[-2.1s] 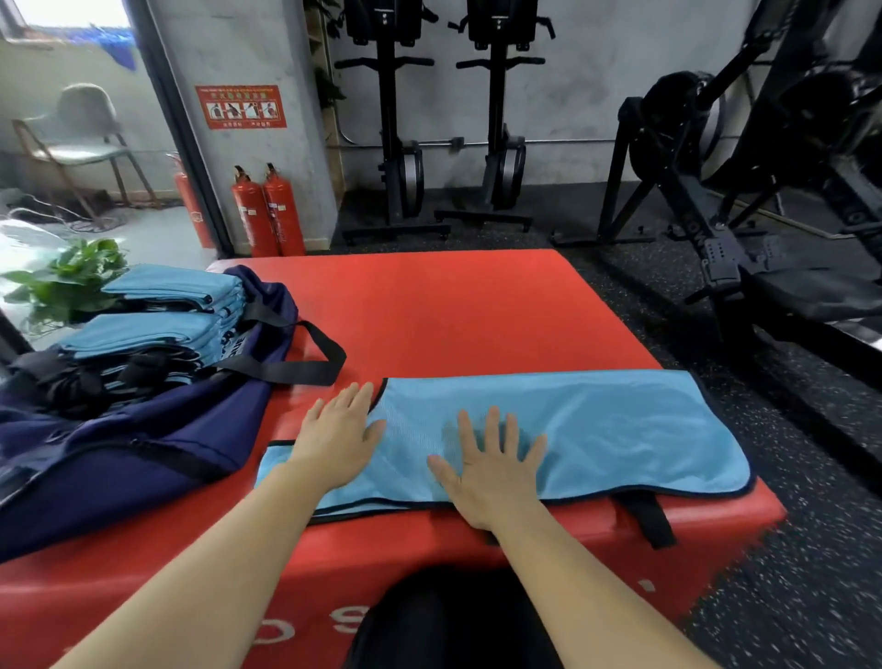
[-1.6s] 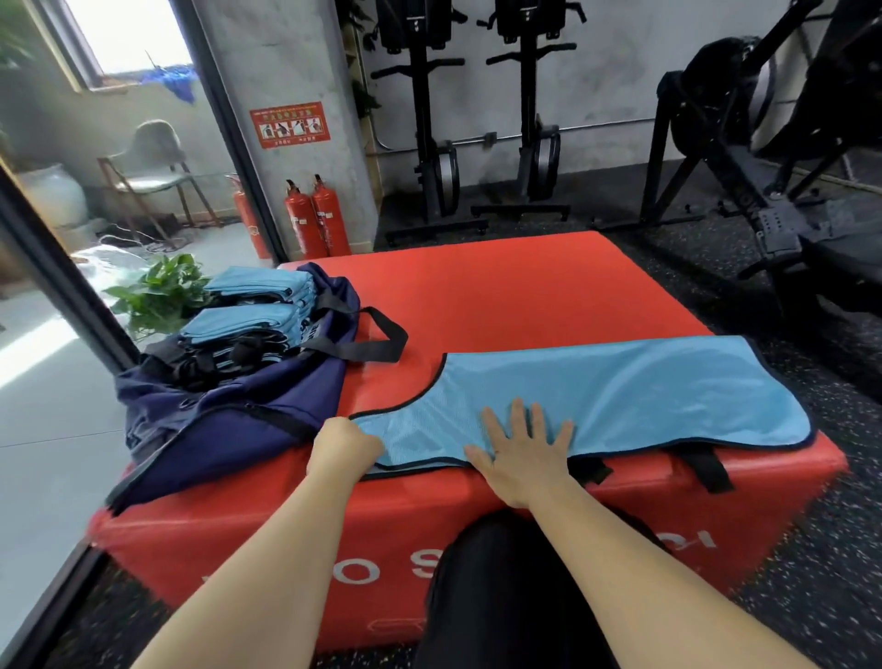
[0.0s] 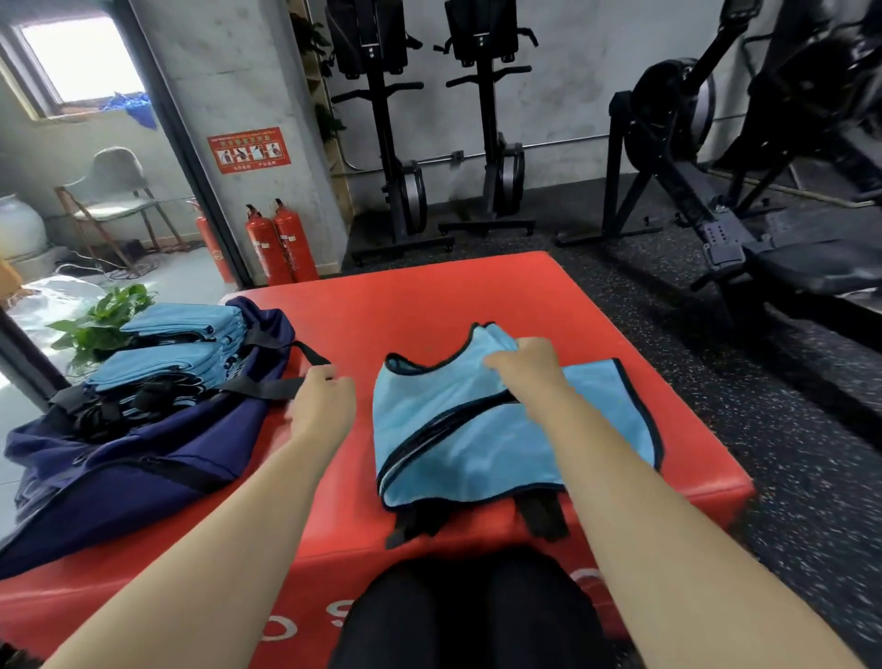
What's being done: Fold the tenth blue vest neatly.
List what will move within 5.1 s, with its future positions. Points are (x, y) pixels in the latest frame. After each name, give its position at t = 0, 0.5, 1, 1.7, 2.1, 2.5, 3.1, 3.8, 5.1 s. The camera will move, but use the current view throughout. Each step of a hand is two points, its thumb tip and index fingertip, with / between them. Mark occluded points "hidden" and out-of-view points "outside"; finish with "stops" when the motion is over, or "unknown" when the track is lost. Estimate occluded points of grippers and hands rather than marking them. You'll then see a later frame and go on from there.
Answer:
light blue vest with black trim: (496, 428) (534, 429) (545, 430) (545, 434) (549, 433) (576, 449) (580, 453) (523, 422) (542, 452)
left hand: (341, 385)/(339, 372) (479, 427)/(463, 402) (524, 456)/(495, 404) (574, 473)/(538, 405) (590, 473)/(546, 408) (585, 387)/(579, 358) (618, 353)/(631, 356) (502, 359)/(490, 369) (530, 410)/(536, 403)
right hand: (493, 364)/(508, 366) (626, 417)/(641, 416) (629, 398)/(654, 369) (656, 444)/(698, 447) (665, 432)/(675, 437) (690, 434)/(715, 429) (695, 411)/(723, 404) (517, 483)/(516, 456) (609, 371)/(589, 395)

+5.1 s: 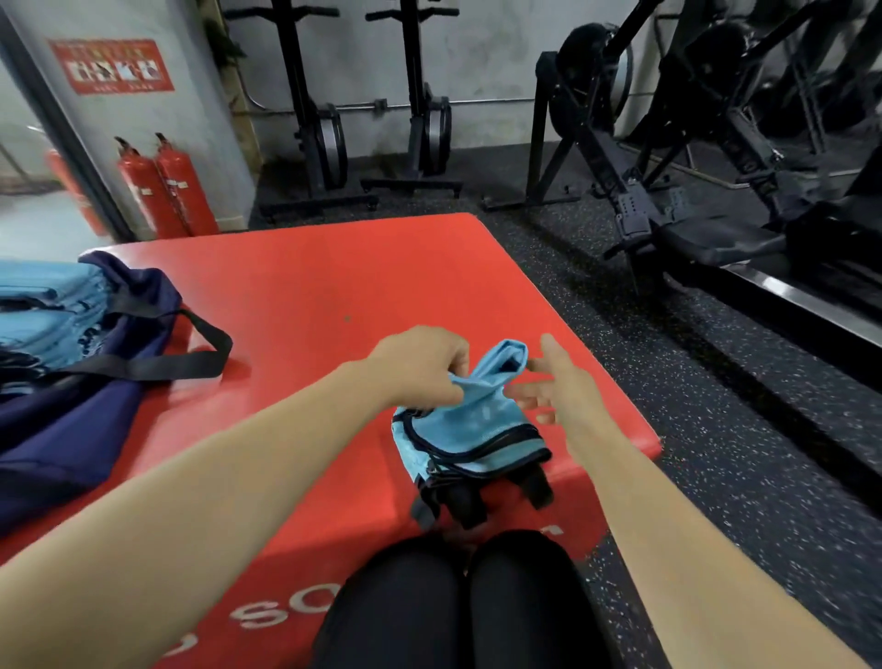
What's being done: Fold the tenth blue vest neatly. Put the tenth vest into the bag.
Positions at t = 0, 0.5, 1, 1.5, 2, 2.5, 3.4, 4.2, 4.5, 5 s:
light blue vest with black trim: (469, 428) (488, 438) (465, 445) (476, 446) (377, 415) (91, 398) outside outside outside hidden
left hand: (456, 386)/(462, 377) (444, 468)/(467, 455) (432, 461)/(403, 475) (455, 465)/(438, 465) (315, 423)/(304, 416) outside outside (49, 298)/(50, 247) (300, 338)/(311, 289) (665, 411)/(685, 359)
right hand: (537, 341)/(516, 367) (527, 434)/(533, 409) (498, 463)/(490, 430) (515, 456)/(530, 416) (418, 435)/(394, 424) (115, 397)/(125, 404) outside/(31, 272) (119, 336)/(123, 276) (349, 374)/(362, 303) (693, 456)/(731, 388)

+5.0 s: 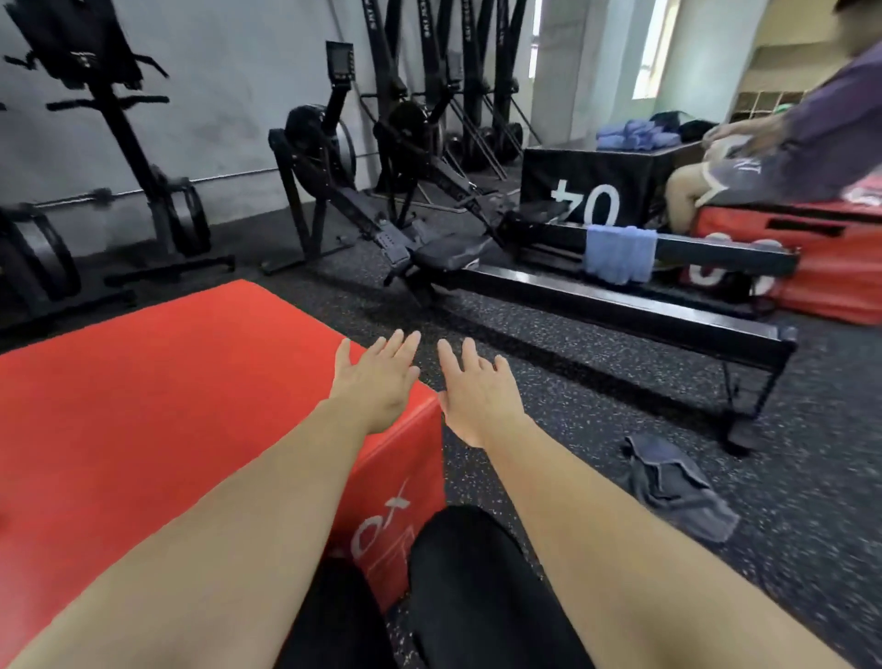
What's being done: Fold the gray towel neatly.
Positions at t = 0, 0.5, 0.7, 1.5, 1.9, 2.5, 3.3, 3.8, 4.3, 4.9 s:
gray towel with plaid band: (678, 490) (678, 490) (678, 490) (678, 490) (676, 463) (593, 414) (531, 384) (523, 381) (476, 360) (487, 281)
left hand: (413, 363)/(415, 327) (562, 384)/(564, 360) (594, 403)/(596, 384) (584, 442)/(590, 429) (576, 425)/(580, 407) (548, 335)/(536, 291) (489, 294)/(492, 297) (497, 323)/(499, 318) (461, 281)/(467, 275) (420, 185)/(411, 193)
right hand: (442, 385)/(446, 335) (587, 413)/(596, 381) (614, 429)/(623, 402) (644, 476)/(645, 475) (636, 433)/(627, 433) (556, 313)/(541, 296) (528, 343)/(532, 344) (484, 301)/(485, 297) (510, 317)/(506, 322) (525, 212)/(527, 218)

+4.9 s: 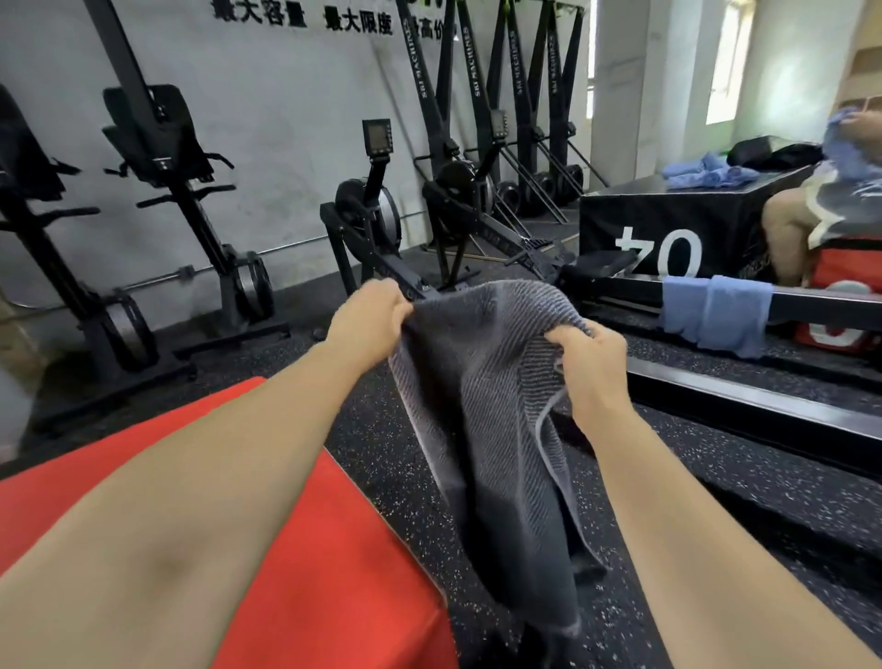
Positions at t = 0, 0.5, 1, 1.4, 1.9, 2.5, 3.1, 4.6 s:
gray towel with plaid band: (496, 441) (387, 448) (270, 517) (228, 565) (164, 616) (156, 625) outside (129, 659)
left hand: (406, 299)/(396, 310) (258, 348)/(253, 361) (173, 484)/(188, 484) (77, 559)/(121, 556) outside/(30, 576) outside/(115, 582) outside (283, 601)/(269, 527)
right hand: (550, 335)/(552, 347) (455, 427)/(464, 431) (320, 514)/(319, 506) (167, 660)/outside outside outside/(215, 603) outside (398, 484)/(411, 463)

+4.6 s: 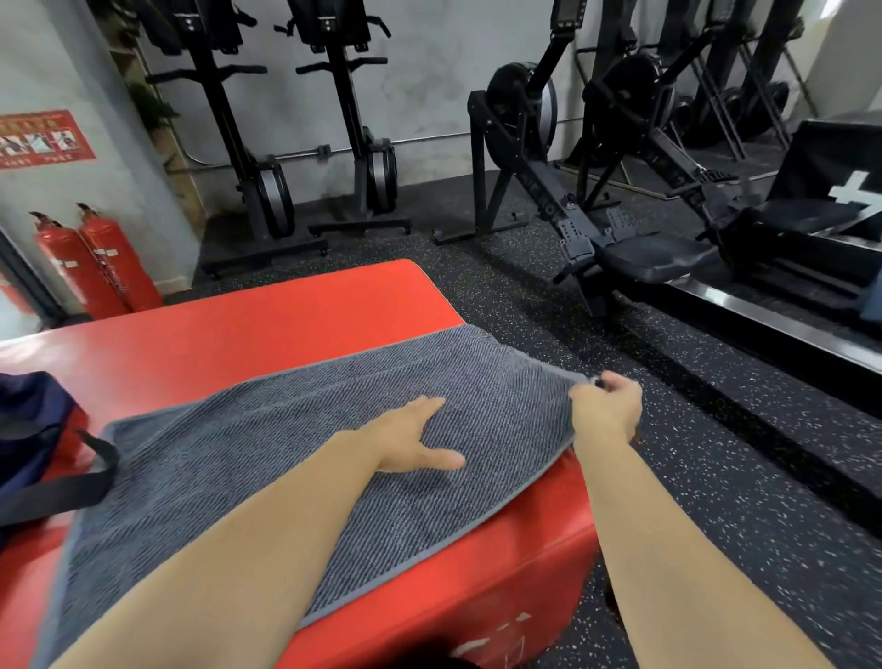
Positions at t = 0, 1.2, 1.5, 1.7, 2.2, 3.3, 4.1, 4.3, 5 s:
gray towel with plaid band: (331, 462) (326, 495) (299, 486) (295, 491) (296, 500) (362, 495) stops
left hand: (461, 460)/(441, 394) (304, 359)/(292, 378) (169, 381)/(133, 397) (118, 440)/(70, 461) (113, 434)/(81, 454) (222, 526)/(219, 466) (249, 422)/(247, 423) (232, 407)/(236, 399) (227, 398)/(231, 397)
right hand: (581, 391)/(598, 374) (328, 467)/(352, 485) (158, 561)/(198, 575) (121, 640)/(148, 634) outside/(60, 662) (241, 533)/(299, 453) (402, 418)/(411, 407) (391, 380)/(393, 375) (374, 375)/(394, 346)

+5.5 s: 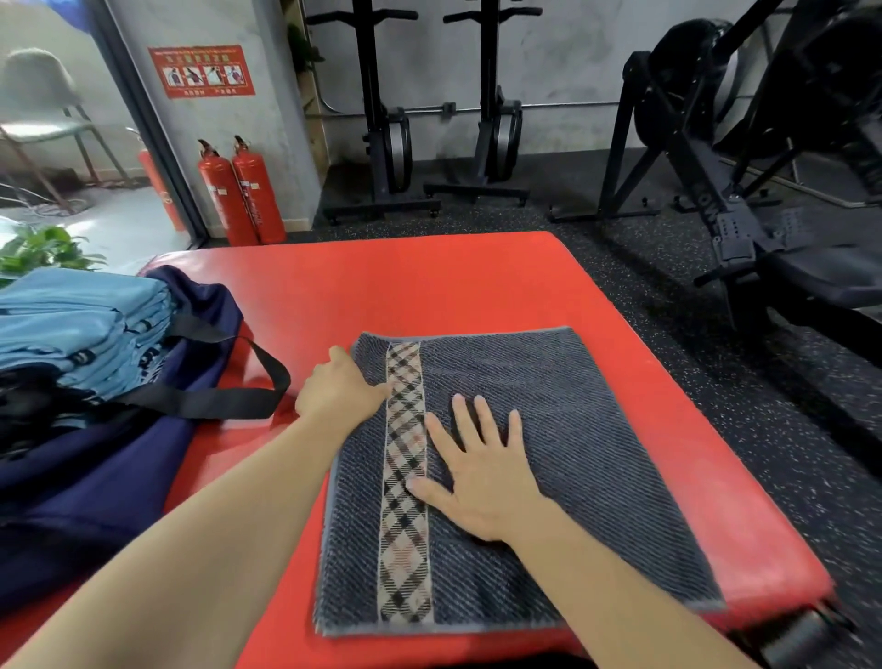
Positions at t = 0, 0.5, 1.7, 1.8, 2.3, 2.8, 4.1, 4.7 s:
gray towel with plaid band: (503, 469) (507, 468) (541, 468) (549, 465) (607, 486) (602, 476) (577, 458) (588, 471)
left hand: (391, 384)/(339, 366) (368, 444)/(327, 460) (510, 350)/(511, 366) (527, 349)/(517, 376) (634, 354)/(616, 384) (574, 384)/(554, 351) (500, 331)/(463, 323) (501, 385)/(547, 380)
right hand: (413, 473)/(430, 406) (426, 519)/(431, 485) (608, 566)/(631, 568) (603, 561)/(656, 578) (698, 566)/(747, 613) (685, 513)/(703, 547) (617, 377)/(607, 356) (604, 376)/(590, 346)

